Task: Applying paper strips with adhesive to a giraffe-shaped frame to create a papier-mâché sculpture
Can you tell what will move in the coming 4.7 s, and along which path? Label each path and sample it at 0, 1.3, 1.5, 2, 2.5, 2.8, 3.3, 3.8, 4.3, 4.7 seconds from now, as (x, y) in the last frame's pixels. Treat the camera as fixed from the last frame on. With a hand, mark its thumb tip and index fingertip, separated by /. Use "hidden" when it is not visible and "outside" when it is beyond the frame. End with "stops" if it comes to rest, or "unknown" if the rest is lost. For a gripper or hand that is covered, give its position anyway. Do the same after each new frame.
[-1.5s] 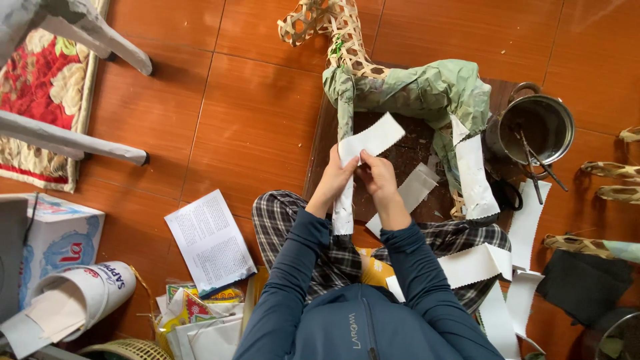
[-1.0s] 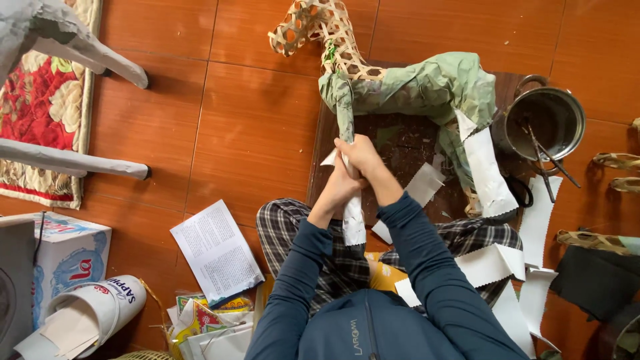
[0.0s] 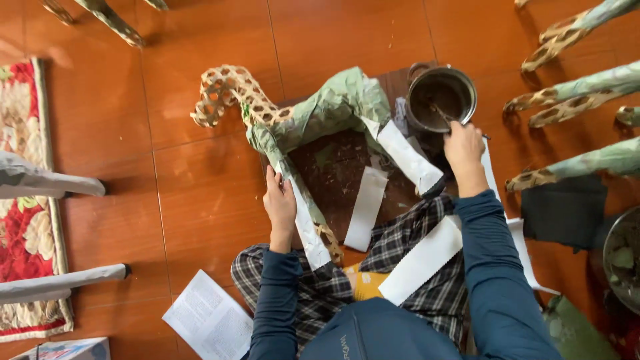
woven giraffe frame with green paper: (305, 120) (287, 123) (285, 121) (276, 117) (282, 114) (288, 113) (290, 124) (282, 103) (236, 114) (254, 137)
white paper strip: (298, 205) (281, 183) (279, 181) (282, 187) (286, 181) (293, 183) (297, 192) (282, 158) (328, 185) (312, 198)
thin glue brush: (445, 118) (286, 189) (296, 178) (429, 93) (465, 120) stops
left hand: (287, 182)/(267, 165) (246, 180)/(258, 162) (242, 183)/(260, 163) (245, 177)/(249, 160) (253, 169)/(264, 151) (287, 166)/(289, 157) (280, 168)/(283, 164) (306, 220)/(305, 215) (310, 244)/(293, 209) (306, 218)/(292, 199)
right hand: (445, 136)/(446, 124) (313, 201)/(300, 194) (317, 189)/(304, 182) (433, 116)/(431, 109) (291, 177)/(296, 165) (292, 166)/(295, 168) (302, 176)/(289, 184) (284, 194)/(283, 177) (443, 209)/(441, 203) (533, 240)/(543, 231)

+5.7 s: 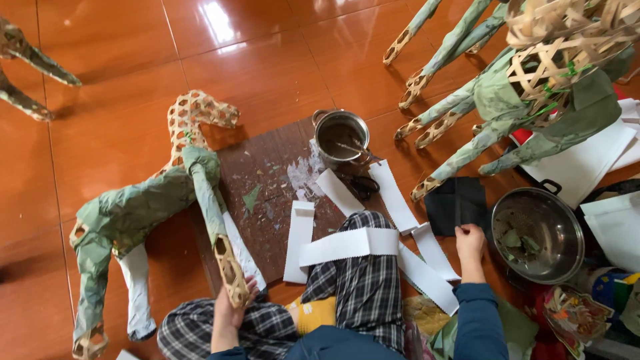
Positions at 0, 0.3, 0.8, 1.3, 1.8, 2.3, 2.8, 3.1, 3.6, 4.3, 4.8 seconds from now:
black paper sheet: (462, 203) (463, 208) (463, 208) (463, 208) (464, 197) (465, 202) (314, 226) (261, 268) (248, 269) (245, 249) (236, 252)
left hand: (224, 278)/(240, 272) (258, 288)/(263, 278) (248, 289)/(254, 279) (250, 288)/(255, 278) (259, 286)/(262, 280) (257, 285)/(261, 277) (293, 281)/(296, 270) (283, 294)/(279, 284) (261, 278)/(261, 277) (264, 280)/(261, 279) (234, 289)/(250, 278)
right hand: (457, 225)/(463, 227) (480, 215)/(481, 217) (466, 236)/(464, 240) (436, 220)/(441, 214) (447, 218)/(447, 221) (474, 218)/(478, 223) (309, 279)/(318, 283) (279, 325)/(266, 313) (292, 276)/(293, 270) (295, 254)/(292, 247) (290, 261)/(288, 255)

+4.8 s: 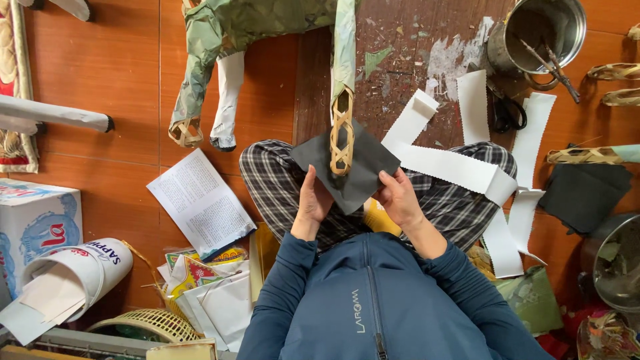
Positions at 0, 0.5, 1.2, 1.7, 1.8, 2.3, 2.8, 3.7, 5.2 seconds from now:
woven giraffe frame with green paper: (285, 10) (285, 10) (281, 6) (277, 20) (275, 22) (284, 23) (287, 18) (285, 20) (310, 6)
black paper sheet: (355, 165) (343, 156) (324, 165) (327, 168) (327, 165) (350, 160) (348, 154) (341, 154) (390, 157)
left hand: (310, 164)/(327, 157) (311, 162)/(329, 159) (342, 171)/(322, 152) (339, 151)/(323, 141) (337, 148)/(317, 134) (354, 141)/(328, 112) (356, 140)/(341, 125) (353, 136)/(341, 132) (369, 156)/(357, 150)
right hand: (380, 172)/(381, 163) (388, 180)/(390, 172) (344, 152)/(347, 157) (340, 146)/(348, 142) (340, 145)/(348, 139) (365, 132)/(359, 136) (349, 152)/(354, 159) (365, 131)/(362, 117) (509, 40)/(514, 34)

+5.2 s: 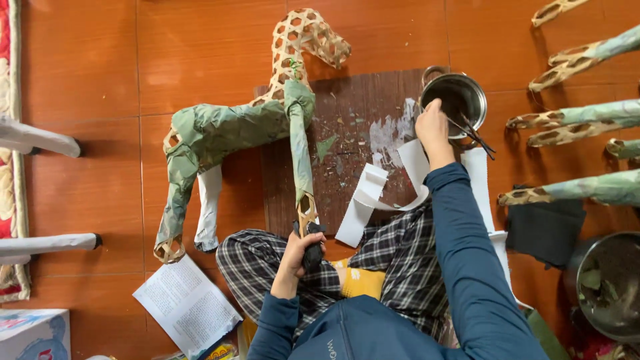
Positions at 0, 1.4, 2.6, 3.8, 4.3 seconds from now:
long white paper strip: (400, 206) (377, 203) (375, 204) (372, 203) (314, 219)
left hand: (324, 232)/(314, 228) (291, 235)/(296, 235) (294, 230)/(297, 217) (326, 224)/(309, 209) (270, 218)/(240, 207)
right hand: (427, 112)/(430, 107) (306, 246)/(295, 225) (322, 227)/(327, 237) (310, 211)/(308, 208) (311, 210)/(310, 205)

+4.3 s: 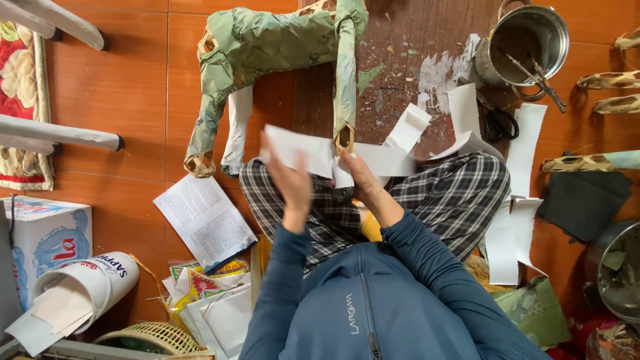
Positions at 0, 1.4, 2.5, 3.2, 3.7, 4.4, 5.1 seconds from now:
long white paper strip: (345, 158) (377, 114) (290, 112) (360, 126) (341, 143) (355, 47) (334, 124)
black paper sheet: (344, 193) (342, 191) (334, 195) (333, 195) (339, 195) (334, 196) (330, 197)
left hand: (299, 150)/(269, 133) (364, 178)/(334, 140) (311, 116)/(310, 114) (356, 143)/(328, 122) (365, 154)/(332, 117) (372, 81)/(366, 35) (345, 124)/(323, 100)
right hand: (343, 149)/(339, 145) (330, 147)/(333, 144) (324, 152)/(349, 120) (353, 134)/(353, 142) (332, 112)/(334, 113) (329, 129)/(341, 111) (344, 108)/(339, 106)

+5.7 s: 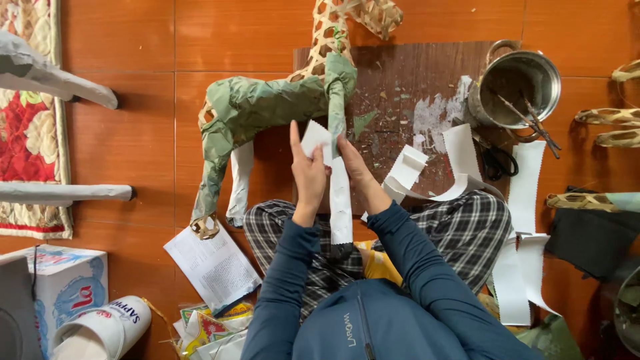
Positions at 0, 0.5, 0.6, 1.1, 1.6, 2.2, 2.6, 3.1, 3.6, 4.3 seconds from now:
woven giraffe frame with green paper: (285, 102) (289, 109) (288, 112) (284, 119) (281, 115) (283, 111) (282, 111) (279, 105) (283, 98) (288, 97)
long white paper strip: (335, 165) (342, 199) (341, 189) (338, 196) (334, 188) (337, 183) (337, 180) (335, 186) (340, 163) (341, 184)
thin glue brush: (540, 128) (546, 131) (538, 126) (479, 143) (471, 141) (339, 176) (413, 157) (557, 139) stops
black paper sheet: (342, 251) (343, 256) (340, 258) (339, 257) (338, 252) (342, 251) (341, 250) (337, 246) (340, 234) (342, 242)
left hand: (326, 150)/(295, 121) (334, 155)/(308, 126) (333, 155)/(328, 133) (333, 156)/(337, 141) (331, 166)/(330, 138) (332, 165)/(322, 131) (330, 168)/(322, 127) (336, 137)/(318, 112) (342, 142)/(321, 127) (328, 191)/(314, 168)
right hand: (341, 135)/(331, 139) (521, 119)/(519, 121) (533, 125)/(533, 127) (471, 165)/(477, 156) (471, 152)/(461, 152) (373, 189)/(365, 181) (417, 151)/(413, 145) (404, 153)/(398, 147) (349, 142)/(356, 150) (336, 129)/(337, 129)

